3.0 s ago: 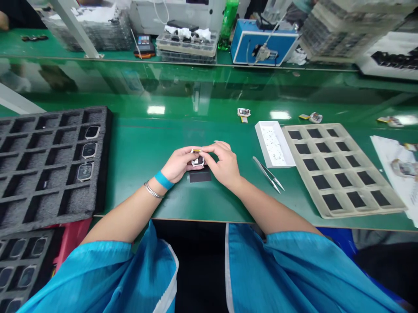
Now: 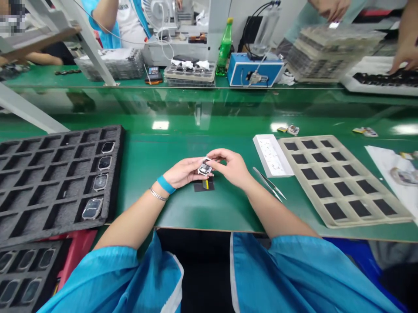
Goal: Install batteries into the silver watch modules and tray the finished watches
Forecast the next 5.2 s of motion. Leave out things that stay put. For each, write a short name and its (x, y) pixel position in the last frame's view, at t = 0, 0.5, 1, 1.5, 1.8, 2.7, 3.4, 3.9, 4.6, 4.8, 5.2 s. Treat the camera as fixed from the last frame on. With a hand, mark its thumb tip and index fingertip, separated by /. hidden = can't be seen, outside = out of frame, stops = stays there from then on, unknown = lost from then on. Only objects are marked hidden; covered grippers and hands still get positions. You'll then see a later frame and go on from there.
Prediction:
silver watch module with battery: (204, 169) (203, 158) (205, 159) (201, 157) (203, 160) (202, 160) (202, 169) (187, 163) (190, 164) (195, 168) (196, 169)
left hand: (206, 161)/(212, 163) (204, 171)/(202, 151) (208, 173)/(202, 154) (201, 161)/(198, 149) (202, 165)/(201, 152) (202, 162)/(204, 153) (209, 166)/(207, 162) (191, 157)/(192, 155) (194, 159)/(194, 156) (199, 161)/(198, 160) (201, 163)/(200, 162)
right hand: (207, 162)/(206, 156) (205, 165)/(203, 166) (207, 164)/(204, 166) (261, 138)/(260, 141) (226, 146)/(226, 144) (214, 156)/(213, 147) (206, 160)/(202, 154) (198, 169)/(197, 170) (205, 163)/(206, 165) (202, 164)/(206, 164) (199, 167)/(204, 165)

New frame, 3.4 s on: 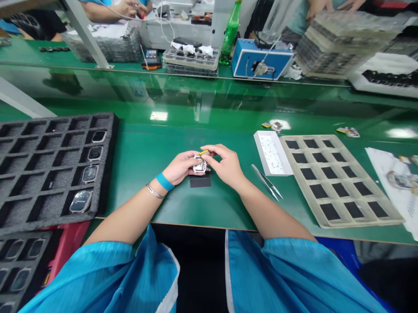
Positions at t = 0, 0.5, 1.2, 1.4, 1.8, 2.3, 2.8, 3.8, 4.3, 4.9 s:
silver watch module with battery: (199, 165) (185, 157) (187, 158) (192, 163) (193, 164) (193, 163) (197, 164) (199, 157) (166, 152) (50, 206)
left hand: (206, 162)/(205, 157) (188, 152)/(189, 150) (191, 153)/(191, 151) (196, 156)/(195, 154) (198, 159)/(197, 157) (198, 158)/(196, 155) (202, 163)/(201, 156) (205, 160)/(204, 151) (166, 151)/(168, 142) (59, 204)/(52, 203)
right hand: (203, 156)/(199, 149) (195, 164)/(194, 165) (202, 158)/(203, 161) (199, 159)/(203, 160) (195, 162)/(201, 160) (197, 160)/(200, 151) (200, 155)/(199, 156) (196, 164)/(196, 149) (200, 158)/(206, 139) (209, 148)/(212, 136)

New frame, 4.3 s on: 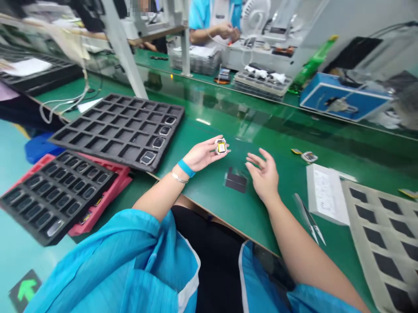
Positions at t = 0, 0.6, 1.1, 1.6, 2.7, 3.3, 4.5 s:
silver watch module with battery: (221, 146) (129, 153) stops
silver watch module with battery: (309, 157) (309, 157) (305, 151) (290, 144) (288, 154) (299, 154) (284, 147)
left hand: (221, 145)/(223, 139) (134, 154)/(130, 152) (240, 146)/(243, 138) (248, 164)/(251, 146) (254, 170)/(248, 152) (257, 171)/(249, 151) (252, 171)/(247, 154)
right hand: (245, 163)/(256, 150) (256, 158)/(262, 149) (299, 146)/(307, 149) (265, 149)/(278, 141) (251, 164)/(246, 162) (254, 163)/(248, 163) (269, 165)/(265, 166)

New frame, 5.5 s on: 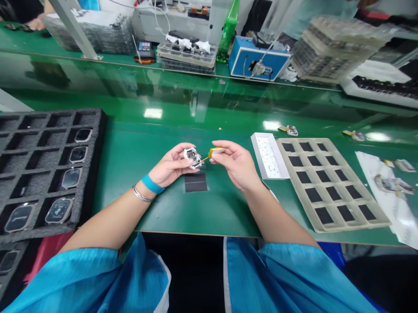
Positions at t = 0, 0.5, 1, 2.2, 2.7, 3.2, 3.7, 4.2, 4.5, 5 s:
silver watch module with battery: (193, 157) (197, 170) (176, 156) (186, 165) (187, 166) (186, 166) (187, 165) (191, 164) (191, 165) (190, 161)
left hand: (194, 162)/(193, 147) (203, 170)/(206, 160) (180, 149)/(180, 146) (194, 160)/(196, 155) (194, 161)/(198, 157) (194, 160)/(198, 157) (193, 160)/(197, 155) (198, 169)/(201, 156) (197, 163)/(200, 157) (190, 157)/(197, 150)
right hand: (211, 156)/(211, 145) (203, 161)/(197, 153) (193, 162)/(190, 163) (194, 163)/(198, 162) (192, 165)/(199, 160) (193, 166)/(195, 164) (195, 158)/(201, 150) (200, 154)/(201, 154) (197, 156)/(198, 157) (194, 161)/(190, 165)

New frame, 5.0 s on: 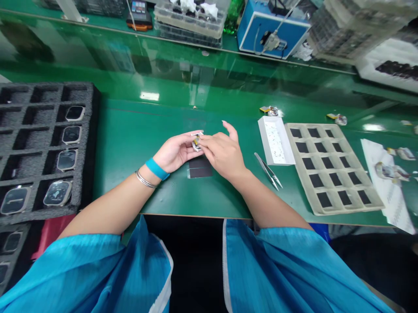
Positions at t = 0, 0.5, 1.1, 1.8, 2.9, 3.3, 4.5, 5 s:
silver watch module with battery: (197, 143) (198, 140) (197, 139) (123, 144) (28, 166) stops
silver watch module with battery: (272, 111) (272, 111) (272, 111) (251, 108) (220, 144) (225, 131) (236, 136) (250, 132)
left hand: (196, 139)/(203, 133) (206, 143)/(206, 133) (202, 141)/(202, 133) (133, 151)/(120, 131) (211, 137)/(215, 135) (209, 145)/(206, 124) (217, 156)/(204, 133) (210, 144)/(205, 126)
right hand: (200, 144)/(196, 148) (197, 147)/(198, 127) (194, 145)/(196, 126) (248, 111)/(248, 112) (213, 140)/(216, 126) (210, 144)/(210, 139) (211, 148)/(205, 150) (271, 125)/(266, 127)

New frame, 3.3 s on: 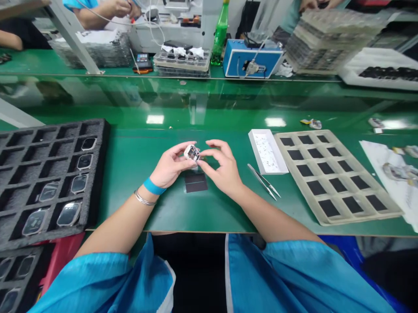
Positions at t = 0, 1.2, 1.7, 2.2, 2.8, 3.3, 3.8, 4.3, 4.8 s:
silver watch module with battery: (192, 154) (200, 157) (202, 154) (202, 156) (195, 153) (199, 161) (204, 167) (201, 170) (188, 166)
left hand: (197, 162)/(195, 144) (205, 171)/(194, 151) (197, 161)/(195, 145) (197, 165)/(190, 147) (192, 160)/(188, 145) (197, 167)/(195, 153) (201, 171)/(203, 159) (205, 167)/(205, 162) (195, 161)/(196, 158)
right hand: (200, 161)/(200, 156) (200, 164)/(196, 166) (254, 140)/(250, 141) (204, 160)/(209, 154) (198, 173)/(196, 165) (211, 165)/(214, 158) (209, 165)/(207, 160) (202, 160)/(200, 158) (205, 175)/(204, 176)

